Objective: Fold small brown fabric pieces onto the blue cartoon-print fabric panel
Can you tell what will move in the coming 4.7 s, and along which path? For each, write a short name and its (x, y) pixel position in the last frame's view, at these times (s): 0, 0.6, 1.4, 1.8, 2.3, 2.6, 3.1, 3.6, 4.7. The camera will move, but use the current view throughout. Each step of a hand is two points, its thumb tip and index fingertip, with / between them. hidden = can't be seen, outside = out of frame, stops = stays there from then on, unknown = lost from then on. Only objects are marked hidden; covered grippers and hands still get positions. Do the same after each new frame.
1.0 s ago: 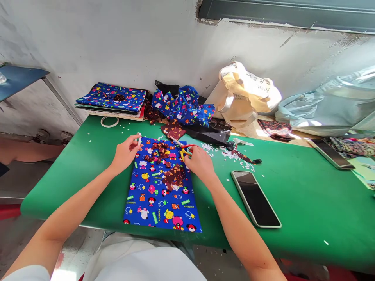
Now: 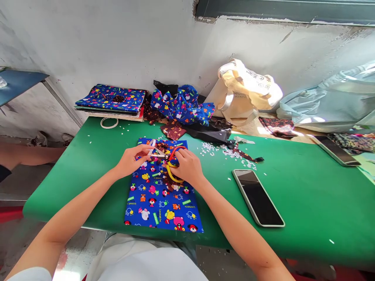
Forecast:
red and yellow handled scissors: (169, 158) (168, 160) (167, 161) (168, 161) (168, 160) (176, 153) (182, 150) stops
thin white tape roll: (152, 146) (151, 147) (152, 147) (152, 147) (151, 146) (137, 141) (130, 145) stops
left hand: (150, 157)/(153, 149) (150, 157)/(153, 149) (150, 157)/(153, 151) (150, 157)/(154, 151) (148, 157)/(152, 153) (140, 150)/(145, 145) (141, 148)/(143, 149) (154, 162)/(155, 163) (161, 168)/(157, 166)
right hand: (165, 163)/(174, 160) (167, 163)/(176, 164) (164, 165)/(176, 165) (164, 165)/(176, 165) (167, 164)/(177, 164) (174, 155)/(182, 157) (183, 153)/(186, 152) (177, 168)/(177, 167) (160, 169)/(161, 164)

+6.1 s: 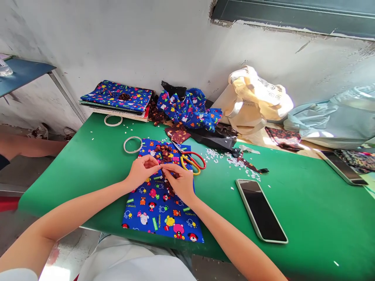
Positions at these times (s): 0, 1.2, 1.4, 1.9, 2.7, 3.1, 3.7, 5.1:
left hand: (163, 167)/(157, 166) (162, 171)/(160, 176) stops
right hand: (165, 169)/(160, 167) (164, 170)/(163, 173) (164, 172)/(163, 176) (163, 174)/(162, 179) (164, 175)/(162, 180) (165, 173)/(164, 177) (164, 171)/(164, 176) (165, 174)/(162, 178)

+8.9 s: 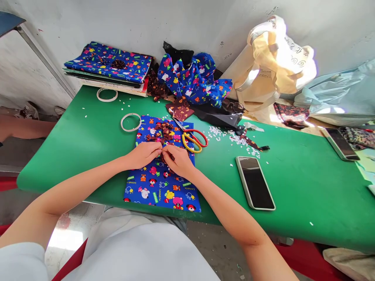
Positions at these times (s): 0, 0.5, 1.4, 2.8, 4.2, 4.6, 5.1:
right hand: (164, 153)/(163, 157) (164, 152)/(162, 156) (164, 154)/(161, 157) (165, 152)/(165, 157) (164, 152)/(165, 151) (165, 152)/(164, 152) (197, 129)/(197, 130)

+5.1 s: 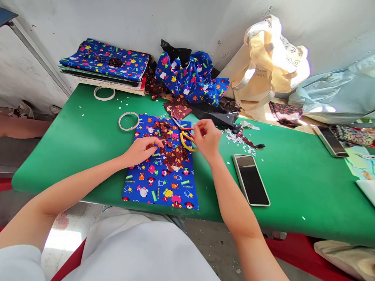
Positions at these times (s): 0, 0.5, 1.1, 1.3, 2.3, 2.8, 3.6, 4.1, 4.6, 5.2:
left hand: (157, 148)/(162, 149) (160, 151)/(158, 150) (163, 153)/(159, 153) (163, 154)/(160, 154) (162, 147)/(159, 151) (162, 147)/(158, 151) (162, 148)/(158, 152) (162, 151)/(161, 151) (156, 143)/(158, 139) (140, 126)/(141, 123)
right hand: (195, 127)/(195, 128) (217, 128)/(216, 130) (167, 143)/(167, 147) (164, 146)/(162, 148) (165, 147)/(161, 147) (164, 147)/(161, 147) (162, 151)/(161, 152) (167, 146)/(165, 150) (170, 141)/(165, 146) (184, 133)/(184, 133)

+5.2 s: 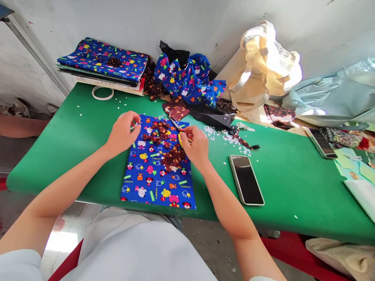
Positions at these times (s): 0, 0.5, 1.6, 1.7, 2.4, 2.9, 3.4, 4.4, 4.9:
red and yellow handled scissors: (181, 131) (183, 132) (171, 139) stops
thin white tape roll: (131, 123) (129, 120) (149, 123) (149, 123) (149, 123) (146, 124) (147, 124) (144, 122) (142, 120)
left hand: (138, 127)/(139, 123) (131, 128)/(132, 128) (150, 136)/(152, 125) (151, 136)/(152, 128) (149, 135)/(150, 128) (150, 133)/(149, 127) (149, 134)/(149, 133) (150, 133)/(150, 129) (139, 124)/(139, 122)
right hand: (183, 134)/(182, 134) (183, 136)/(189, 130) (169, 143)/(179, 140) stops

